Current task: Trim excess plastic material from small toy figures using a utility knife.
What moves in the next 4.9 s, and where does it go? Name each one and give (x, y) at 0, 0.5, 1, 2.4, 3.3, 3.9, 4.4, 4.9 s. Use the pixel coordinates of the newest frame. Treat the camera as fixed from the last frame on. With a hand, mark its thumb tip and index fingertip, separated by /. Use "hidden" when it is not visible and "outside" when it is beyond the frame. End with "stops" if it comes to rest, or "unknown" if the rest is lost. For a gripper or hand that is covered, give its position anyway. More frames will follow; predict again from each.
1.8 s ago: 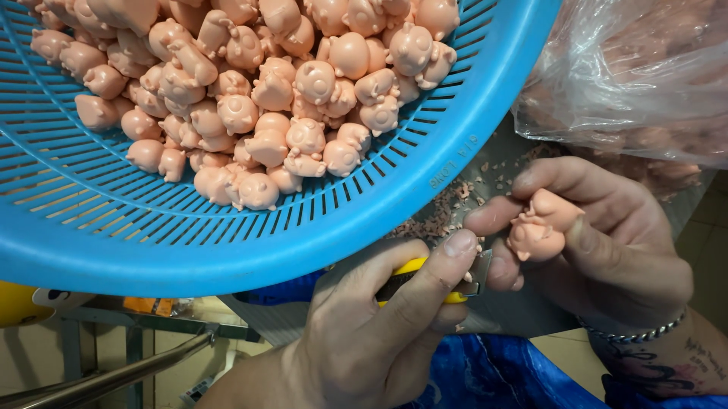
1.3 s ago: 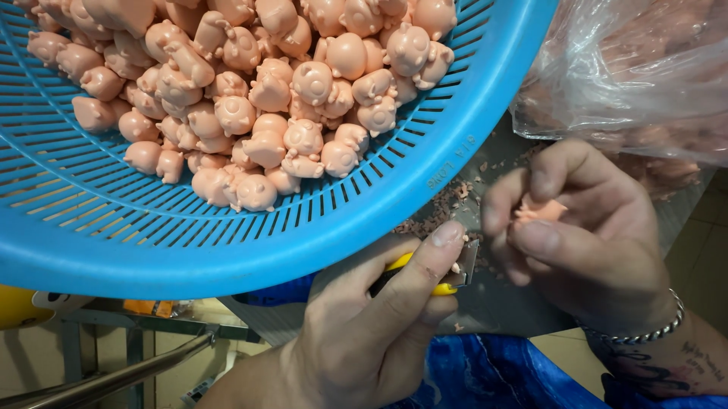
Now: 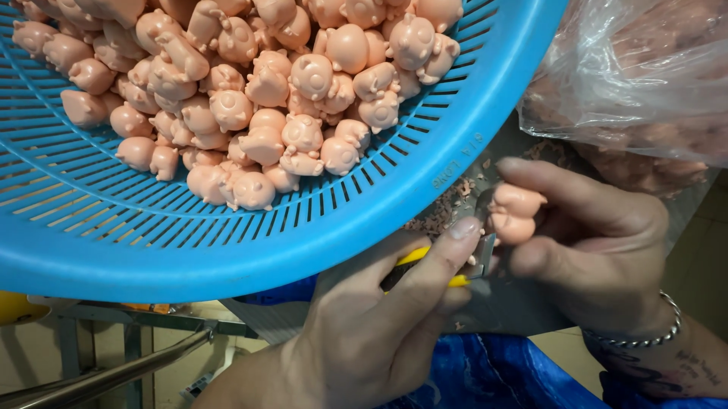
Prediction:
yellow utility knife: (441, 265) (438, 265) (439, 265) outside (454, 268) (434, 322) stops
pink toy figure: (514, 214) (505, 222) (500, 225) hidden hidden hidden hidden hidden
clear plastic bag of pink figures: (635, 82) (635, 82) (635, 82) (635, 82) (656, 71) (691, 89) (694, 88) (707, 87)
left hand: (461, 292)/(473, 239) (462, 289)/(478, 236) (452, 288)/(476, 240) (484, 366)/(493, 309) (502, 281)/(520, 217) (576, 157)/(568, 149) (563, 89)/outside (559, 114)/(562, 53)
right hand: (516, 267)/(510, 169) (503, 273)/(498, 182) (484, 261)/(491, 176) (639, 49)/outside outside (672, 28)/(662, 22) (634, 18)/(601, 13) (622, 71)/(647, 40)

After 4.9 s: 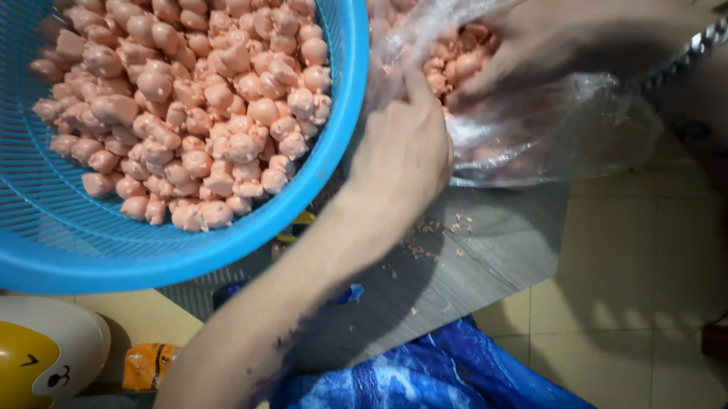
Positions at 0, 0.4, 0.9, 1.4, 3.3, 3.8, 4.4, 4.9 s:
clear plastic bag of pink figures: (500, 97) (503, 104) (510, 116) (517, 96) hidden (478, 119) (480, 117) (511, 111)
handful of pink toy figures: hidden hidden (465, 94) (424, 111) (425, 223) stops
handful of pink toy figures: hidden hidden hidden hidden hidden hidden (421, 104) (392, 159)
left hand: (423, 131)/(410, 93) (438, 125)/(406, 41) (465, 90)/(453, 41) (363, 135)/(386, 81) (255, 292)/(261, 253) (411, 176)/(428, 114) (409, 159)/(404, 105) (391, 178)/(375, 109)
right hand: (464, 97)/(478, 76) (469, 90)/(456, 78) (459, 51)/(435, 67) (394, 148)/(386, 132) unknown

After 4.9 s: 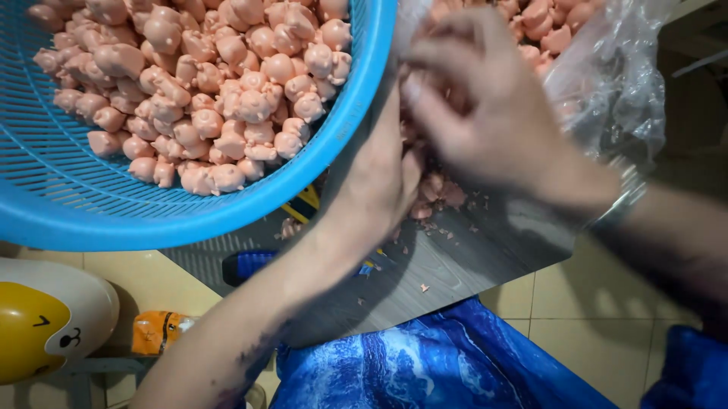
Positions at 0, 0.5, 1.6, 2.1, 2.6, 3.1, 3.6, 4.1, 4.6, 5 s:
yellow utility knife: (305, 206) (305, 206) (305, 206) (305, 206) (305, 206) (305, 206) (305, 206) (305, 206) (305, 206) (344, 256)
clear plastic bag of pink figures: (552, 68) (552, 68) (479, 87) (482, 92) (484, 97) (500, 94) stops
handful of pink toy figures: (419, 119) (375, 172) (366, 179) stops
blue plastic basket of figures: (176, 86) (176, 86) (176, 86) (176, 86) (176, 86) (176, 86) (176, 86) (176, 102) (164, 104) (164, 104)
pink toy figure: hidden hidden hidden hidden hidden hidden (418, 173) (410, 174) (413, 186) (446, 139)
left hand: (413, 144)/(404, 64) (362, 209)/(349, 152) (343, 230)/(337, 185) (423, 174)/(421, 133) (326, 248)/(335, 220) (377, 238)/(356, 193) (279, 220)/(316, 203) (237, 189)/(296, 197) (325, 268)/(330, 252) (325, 286)/(344, 260)
right hand: (414, 92)/(405, 61) (386, 196)/(361, 186) (507, 23)/(529, 21) unknown

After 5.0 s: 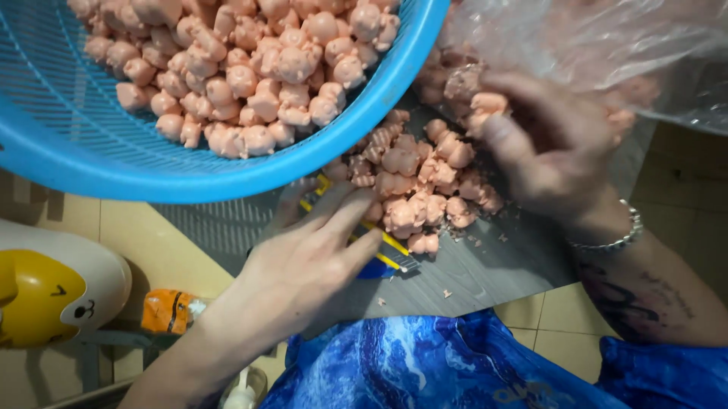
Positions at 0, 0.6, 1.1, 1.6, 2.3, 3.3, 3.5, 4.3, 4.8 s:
yellow utility knife: (369, 231) (372, 231) (392, 218) (408, 225) (421, 219) (413, 221) (412, 222) stops
pink toy figure: (487, 114) (495, 132) (474, 177) (465, 185) (480, 197) (477, 186) (478, 190) (473, 193) (468, 193)
left hand: (347, 260)/(370, 234) (345, 240)/(369, 222) (355, 247)/(380, 204) (409, 250)/(418, 179) (444, 237)/(440, 183) (441, 242)/(441, 193) (442, 241)/(440, 197) (436, 239)/(439, 196) (433, 240)/(437, 198)
right hand: (491, 119)/(490, 80) (503, 148)/(485, 105) (471, 206)/(474, 144) (482, 205)/(468, 147) (471, 232)/(480, 171) (488, 224)/(479, 157) (487, 231)/(475, 157) (482, 229)/(466, 161) (464, 227)/(460, 169)

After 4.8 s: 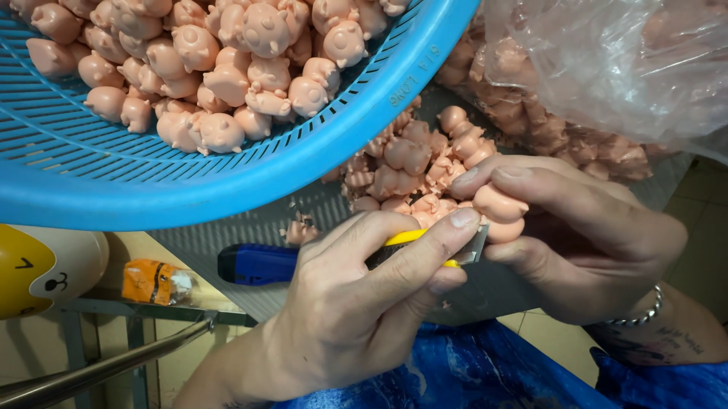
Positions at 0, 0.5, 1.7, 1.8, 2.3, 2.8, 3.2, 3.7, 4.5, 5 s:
yellow utility knife: (423, 250) (416, 250) (353, 252) (357, 253) (407, 237) (411, 242) stops
pink toy figure: (499, 212) (502, 192) hidden hidden hidden hidden hidden hidden hidden hidden
pink toy figure: hidden hidden hidden (429, 212) (478, 179) (483, 201) (488, 204) (492, 218) (490, 198) (490, 203)
left hand: (455, 275)/(470, 230) (444, 281)/(451, 226) (373, 285)/(369, 188) (376, 284)/(374, 189) (426, 264)/(414, 184) (435, 270)/(425, 191) (439, 274)/(432, 203) (440, 275)/(437, 220) (448, 271)/(450, 218) (450, 270)/(454, 218)
right hand: (490, 254)/(492, 180) (508, 235)/(495, 144) (414, 243)/(396, 197) (433, 240)/(425, 187) (493, 230)/(506, 172) (487, 241)/(491, 170) (491, 247)/(501, 180) (488, 257)/(503, 195) (492, 253)/(486, 152) (488, 262)/(487, 158)

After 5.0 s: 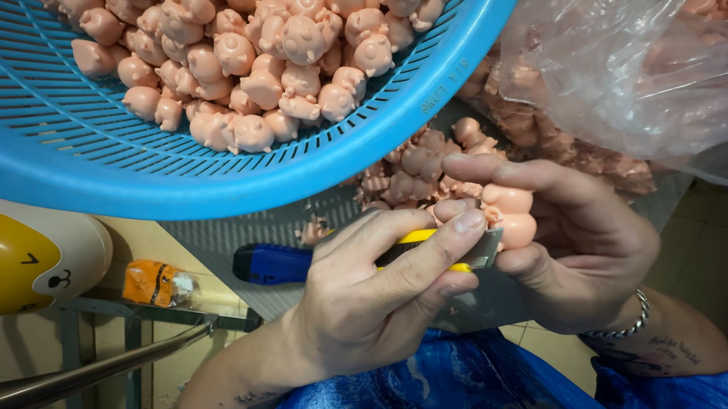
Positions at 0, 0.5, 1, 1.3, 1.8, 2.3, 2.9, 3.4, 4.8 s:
yellow utility knife: (437, 250) (438, 254) (435, 251) (437, 257) (393, 241) (372, 244) (408, 249) (417, 245) (424, 250)
pink toy figure: (508, 215) (509, 226) (508, 229) (510, 230) hidden hidden hidden hidden hidden
pink toy figure: hidden hidden hidden hidden hidden (450, 174) (468, 205) (494, 212) (492, 211)
left hand: (472, 277)/(479, 228) (463, 281)/(475, 237) (458, 279)/(472, 233) (454, 286)/(466, 234) (409, 274)/(410, 188) (384, 276)/(387, 189) (434, 283)/(419, 204) (449, 273)/(450, 212) (456, 277)/(457, 220)
right hand: (505, 270)/(506, 173) (503, 265)/(503, 184) (497, 259)/(495, 194) (516, 264)/(498, 196) (489, 181)/(498, 91) (447, 201)/(443, 151) (479, 243)/(467, 170) (480, 251)/(483, 182) (502, 258)/(503, 173)

